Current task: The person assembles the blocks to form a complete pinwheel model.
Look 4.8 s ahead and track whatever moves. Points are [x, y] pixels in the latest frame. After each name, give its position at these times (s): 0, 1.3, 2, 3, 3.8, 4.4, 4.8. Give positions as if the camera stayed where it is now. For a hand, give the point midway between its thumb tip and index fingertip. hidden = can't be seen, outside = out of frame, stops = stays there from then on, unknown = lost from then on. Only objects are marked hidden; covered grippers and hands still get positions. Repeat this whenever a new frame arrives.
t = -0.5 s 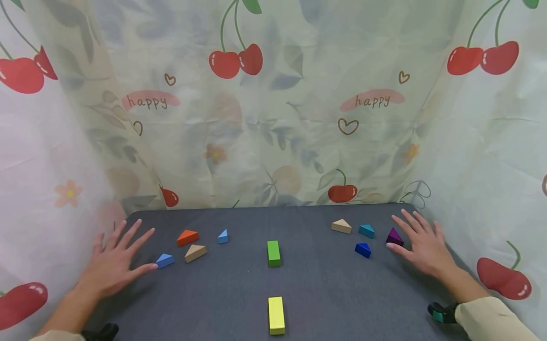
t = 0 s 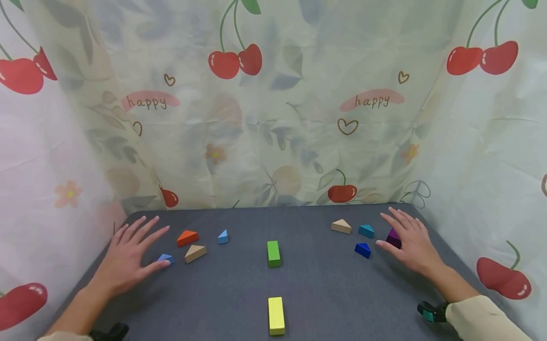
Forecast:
left hand: [174, 242] [207, 243] [235, 255] [270, 287] [279, 298] [278, 306] [277, 309]
right hand: [374, 226] [337, 219] [313, 220] [293, 232] [279, 243] [276, 247] [276, 247]

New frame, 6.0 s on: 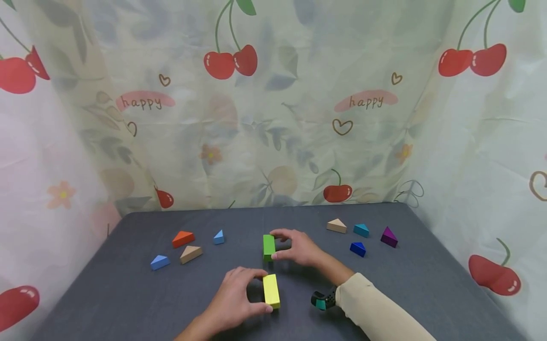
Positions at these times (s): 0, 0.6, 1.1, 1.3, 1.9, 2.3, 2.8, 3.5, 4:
green rectangular block: [268, 247] [270, 252] [272, 260] stops
left hand: [271, 285] [268, 279] [268, 282] [268, 282] [270, 282] [271, 283] [272, 283] [271, 268] [277, 266]
right hand: [271, 242] [273, 247] [275, 256] [273, 256] [274, 257] [273, 255] [272, 256] [276, 253] [287, 252]

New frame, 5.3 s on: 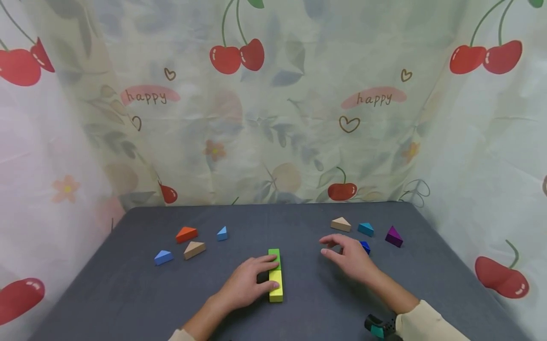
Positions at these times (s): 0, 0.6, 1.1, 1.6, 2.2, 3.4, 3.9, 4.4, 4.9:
dark blue triangular block: [366, 246] [366, 246] [366, 246] [361, 246] [359, 243] [325, 233] [312, 235] [297, 241] [288, 243]
right hand: [319, 244] [340, 234] [351, 237] [356, 242] [353, 240] [321, 231] [308, 233] [294, 239] [285, 242]

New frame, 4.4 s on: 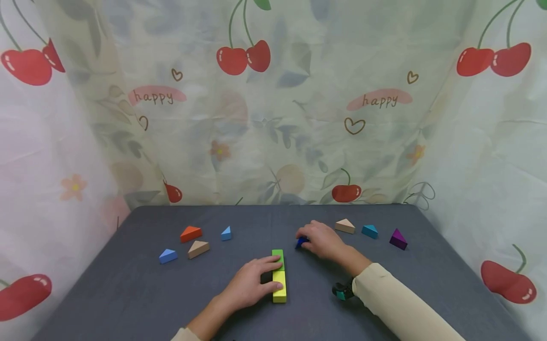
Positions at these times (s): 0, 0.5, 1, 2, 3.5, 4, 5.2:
dark blue triangular block: [302, 242] [293, 244] [289, 244] [284, 244] [277, 246] stops
right hand: [298, 240] [288, 242] [283, 240] [283, 240] [281, 244] stops

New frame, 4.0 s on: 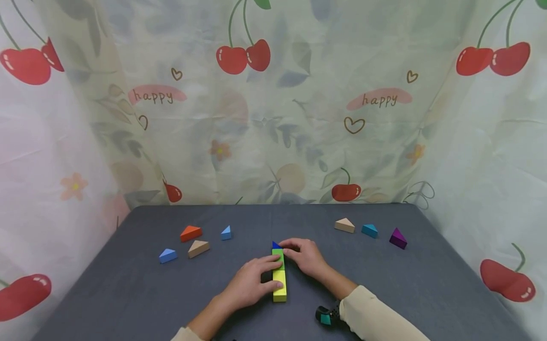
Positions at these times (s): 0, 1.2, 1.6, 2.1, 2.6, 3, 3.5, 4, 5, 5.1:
right hand: [281, 244] [283, 246] [292, 248] [309, 247] [323, 235] [329, 224] [335, 220] [339, 220] [336, 218] [334, 217]

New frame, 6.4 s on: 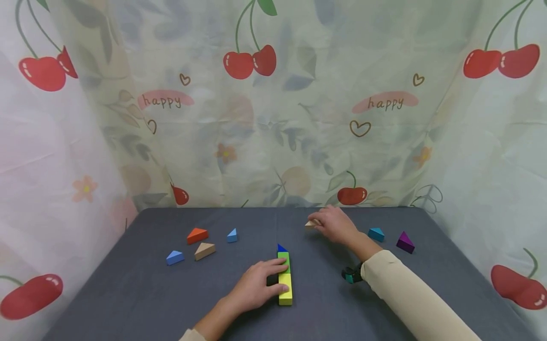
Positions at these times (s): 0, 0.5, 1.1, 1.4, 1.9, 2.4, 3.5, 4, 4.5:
natural wood triangular block: [311, 224] [303, 230] [297, 242] [296, 241] [295, 241] [294, 241] [291, 241] [290, 241] [286, 244]
right hand: [310, 222] [303, 227] [296, 237] [295, 236] [295, 236] [292, 236] [292, 235] [290, 235] [287, 239]

